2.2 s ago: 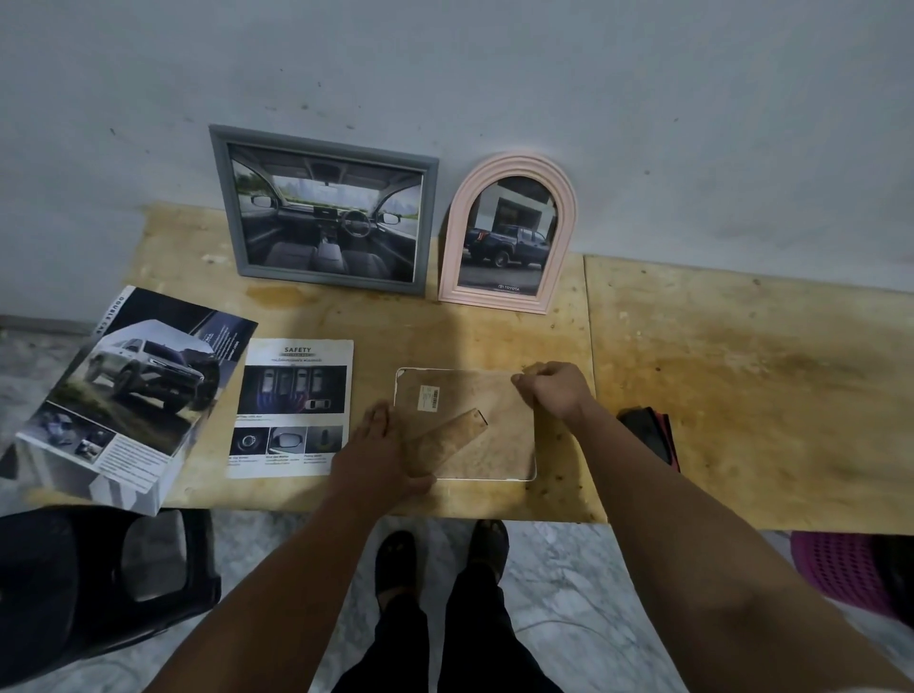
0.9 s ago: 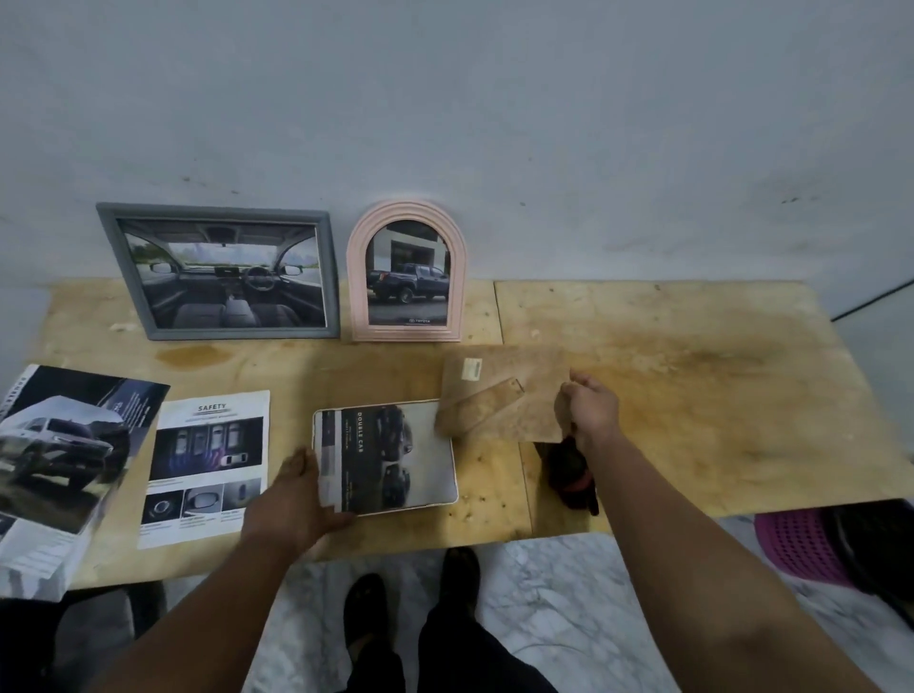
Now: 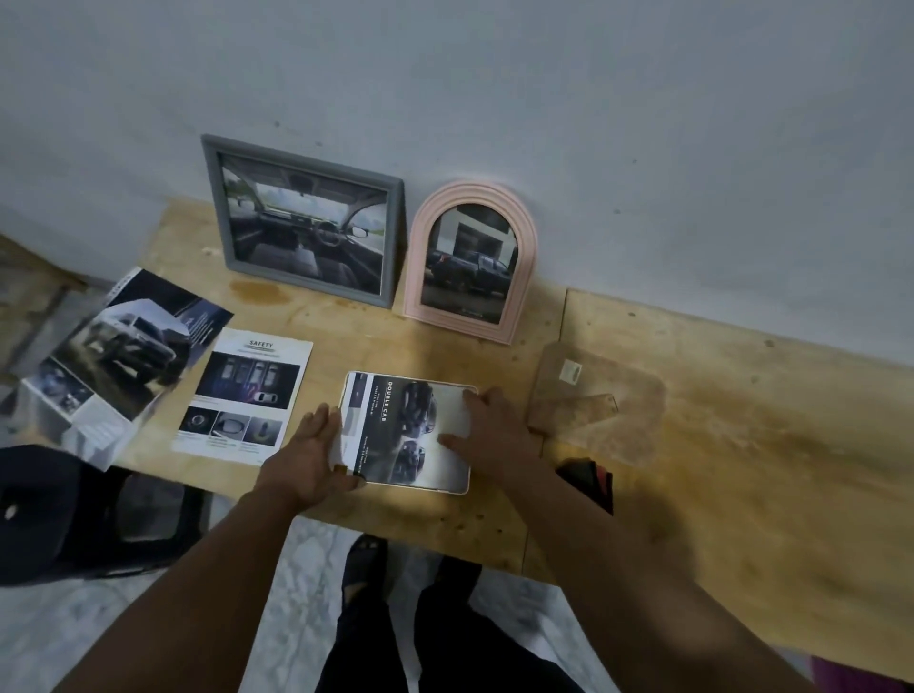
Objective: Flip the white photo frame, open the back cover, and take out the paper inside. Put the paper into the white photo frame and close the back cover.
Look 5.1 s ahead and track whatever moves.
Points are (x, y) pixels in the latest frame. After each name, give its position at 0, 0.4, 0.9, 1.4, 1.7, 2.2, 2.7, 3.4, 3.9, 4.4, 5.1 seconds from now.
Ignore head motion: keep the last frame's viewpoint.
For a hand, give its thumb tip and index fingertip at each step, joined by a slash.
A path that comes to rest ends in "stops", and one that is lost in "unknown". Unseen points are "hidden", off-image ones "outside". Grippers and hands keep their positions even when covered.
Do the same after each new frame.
Double Cab car leaflet: (407, 432) (410, 432) (416, 400) (191, 341) (125, 367) (130, 368) (119, 369) stops
Safety leaflet with yellow truck on reverse: (244, 396) (244, 396) (244, 396) (244, 396) (244, 396) (238, 402) (253, 389) (415, 444) (415, 435) (413, 431) (429, 430)
left hand: (361, 480)/(329, 404) (360, 479)/(330, 403) (332, 385)/(340, 400) (93, 355)/(90, 355) (40, 390)/(40, 399) (116, 428)/(120, 409) (160, 375)/(171, 375) (360, 430)/(361, 402) (376, 477)/(355, 397) (367, 457)/(353, 396) (385, 479)/(371, 396)
right hand: (443, 435)/(468, 395) (436, 452)/(467, 399) (470, 382)/(466, 347) (230, 337)/(234, 311) (156, 345)/(146, 331) (227, 382)/(248, 328) (246, 374)/(268, 363) (442, 453)/(464, 430) (449, 439)/(483, 420) (457, 450)/(478, 412) (483, 442)/(500, 404)

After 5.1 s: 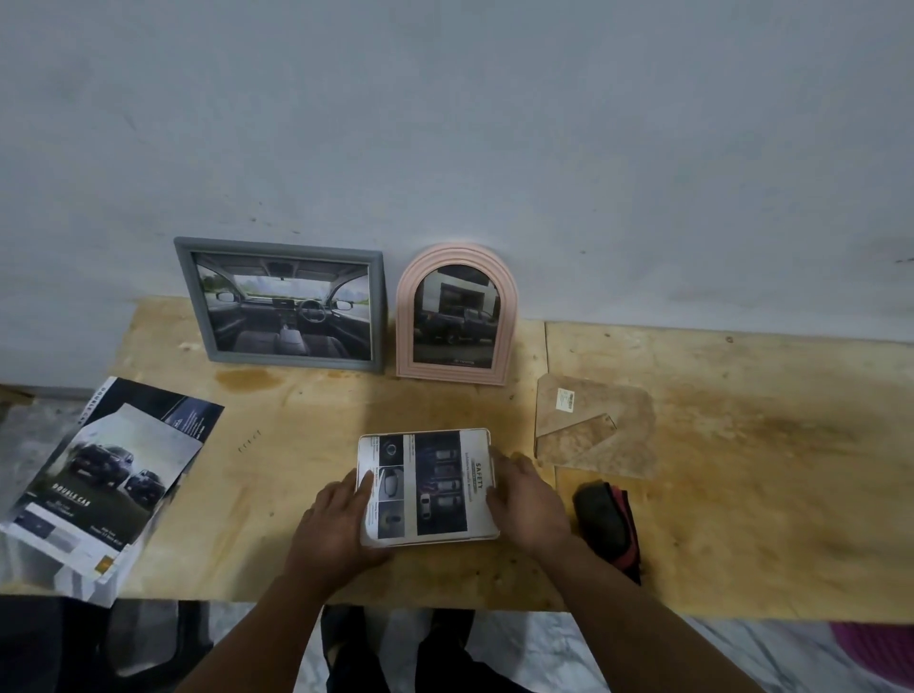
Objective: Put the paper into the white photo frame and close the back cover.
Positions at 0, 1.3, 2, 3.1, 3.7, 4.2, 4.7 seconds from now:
brown frame back cover: (596, 426) (579, 409) (416, 481) (408, 489) stops
Safety leaflet with yellow truck on reverse: (427, 486) (408, 493) (408, 493) hidden hidden hidden hidden
left hand: (398, 550)/(364, 468) (374, 549)/(333, 468) (364, 557)/(335, 479) (356, 527)/(336, 481) (359, 522)/(338, 479) (396, 544)/(362, 437) (398, 545)/(370, 442)
right hand: (484, 486)/(490, 444) (583, 417)/(635, 391) (413, 480)/(470, 430) (422, 484)/(479, 453) (441, 501)/(459, 446) (441, 498)/(446, 440) (436, 495)/(442, 430)

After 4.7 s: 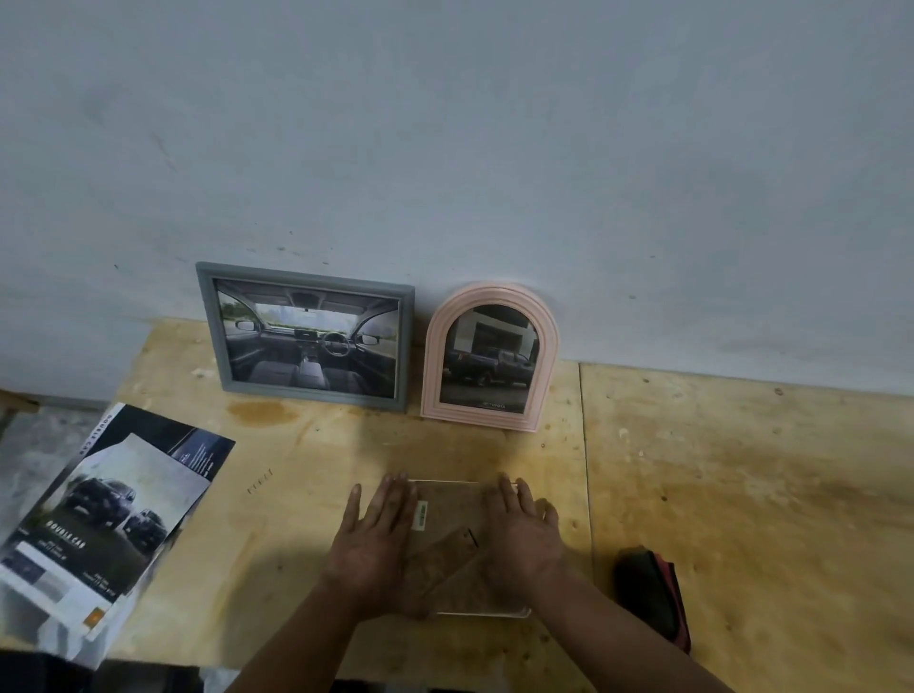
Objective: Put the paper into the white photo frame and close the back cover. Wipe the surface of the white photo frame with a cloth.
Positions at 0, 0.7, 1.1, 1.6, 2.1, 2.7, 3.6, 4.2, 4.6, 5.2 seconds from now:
white photo frame: (454, 547) (454, 547) (454, 547) (454, 547) (454, 547) (454, 547) (458, 556) (473, 510) (457, 533) (460, 545)
Safety leaflet with yellow truck on reverse: hidden hidden hidden hidden hidden hidden hidden (473, 508) (457, 532) (460, 544)
black and red cloth: (653, 596) (653, 596) (653, 596) (653, 596) (653, 596) (653, 596) (653, 596) (653, 596) (641, 599) (589, 572)
left hand: (440, 613)/(414, 487) (437, 601)/(410, 486) (437, 608)/(410, 502) (430, 613)/(399, 510) (411, 587)/(397, 514) outside/(373, 617) (401, 671)/(406, 588) (418, 523)/(425, 523) (396, 579)/(403, 585) (412, 612)/(384, 575)
right hand: (483, 556)/(492, 480) (450, 584)/(490, 485) (490, 603)/(510, 521) (494, 600)/(516, 538) (514, 614)/(517, 550) outside/(518, 609) (532, 606)/(514, 604) (653, 516)/(648, 507) (631, 599)/(667, 590) (599, 552)/(582, 558)

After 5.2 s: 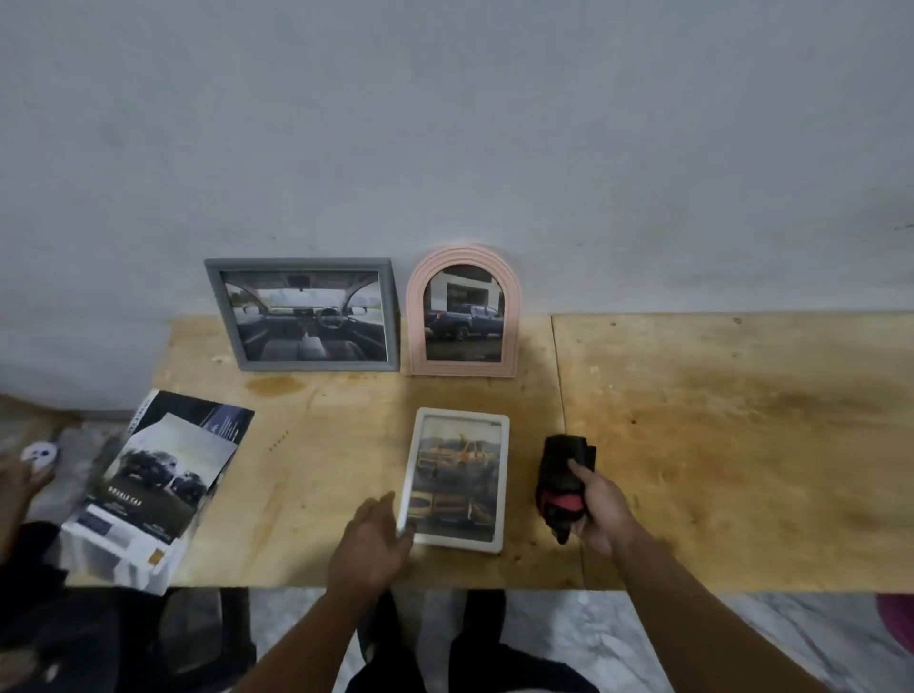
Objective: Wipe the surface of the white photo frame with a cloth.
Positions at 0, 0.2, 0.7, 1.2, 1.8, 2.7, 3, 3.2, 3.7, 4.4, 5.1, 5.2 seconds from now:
black and red cloth: (566, 486) (531, 476) (515, 491) (483, 476) (411, 444) (404, 480) (408, 499) (406, 445) (409, 519) (407, 497) (436, 459) (435, 474)
left hand: (414, 526)/(391, 506) (428, 519)/(416, 502) (433, 555)/(397, 469) (419, 548)/(392, 467) stops
right hand: (569, 464)/(557, 472) (534, 457)/(523, 461) (519, 475)/(508, 480) (485, 459)/(484, 470) (422, 441)/(422, 437) (422, 485)/(407, 464) (422, 494)/(395, 487) (430, 452)/(419, 424) (437, 537)/(417, 511) (425, 511)/(418, 487) (451, 456)/(448, 452) (450, 474)/(444, 468)

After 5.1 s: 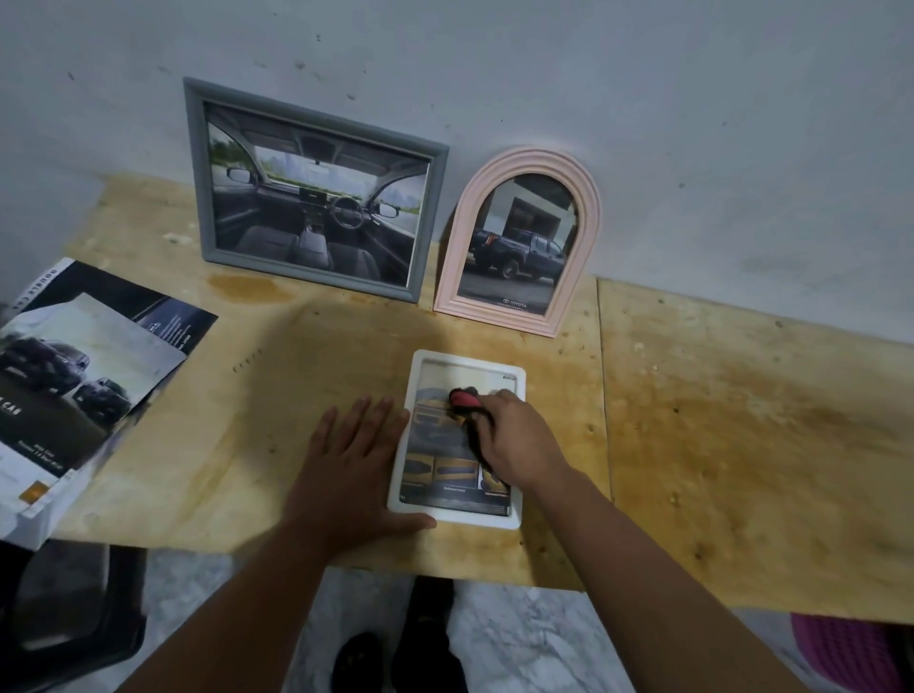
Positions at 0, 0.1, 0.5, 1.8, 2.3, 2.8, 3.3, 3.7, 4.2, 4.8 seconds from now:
black and red cloth: (468, 413) (467, 431) (476, 376) (462, 441) (453, 479) (500, 450) (498, 451) (486, 481) (447, 416) (487, 379)
right hand: (480, 413)/(472, 409) (479, 434)/(467, 427) (482, 377)/(478, 365) (480, 433)/(444, 418) (480, 504)/(463, 473) (514, 475)/(504, 441) (508, 462)/(510, 427) (501, 476)/(468, 470) (465, 443)/(447, 415) (500, 391)/(495, 369)

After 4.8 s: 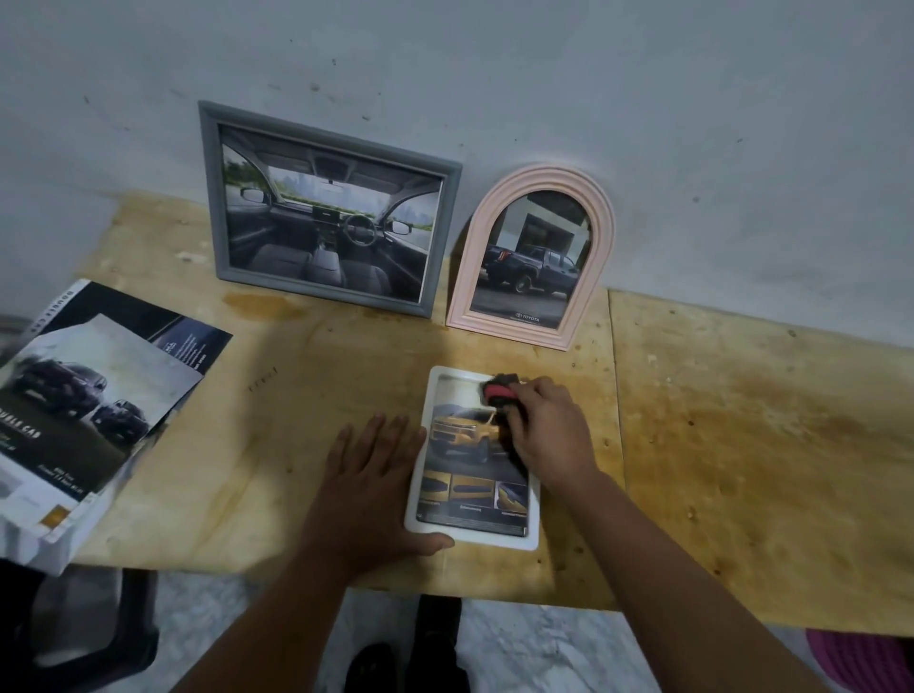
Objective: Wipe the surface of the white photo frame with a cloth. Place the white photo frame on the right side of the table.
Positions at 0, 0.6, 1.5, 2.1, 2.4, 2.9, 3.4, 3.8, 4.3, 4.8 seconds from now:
white photo frame: (476, 457) (476, 457) (476, 457) (476, 457) (476, 457) (476, 457) (476, 457) (476, 457) (466, 455) (544, 437)
Safety leaflet with yellow truck on reverse: (476, 457) (476, 457) (476, 457) (476, 457) (476, 457) (476, 457) (476, 457) (476, 457) (466, 455) (544, 437)
black and red cloth: (501, 396) (443, 420) (493, 412) (428, 511) (464, 394) (474, 452) (446, 502) (548, 481) (656, 507) (697, 497)
left hand: (449, 544)/(416, 434) (450, 540)/(416, 433) (449, 541)/(416, 433) (440, 536)/(414, 434) (448, 541)/(416, 431) (450, 537)/(417, 431) (445, 535)/(416, 434) (466, 530)/(416, 424) (432, 464)/(413, 462) (518, 439)/(515, 426)
right hand: (515, 408)/(510, 385) (452, 423)/(439, 405) (505, 433)/(500, 403) (438, 526)/(415, 511) (485, 421)/(469, 393) (503, 454)/(483, 423) (467, 528)/(440, 486) (559, 475)/(545, 447) (644, 469)/(647, 434) (593, 438)/(602, 421)

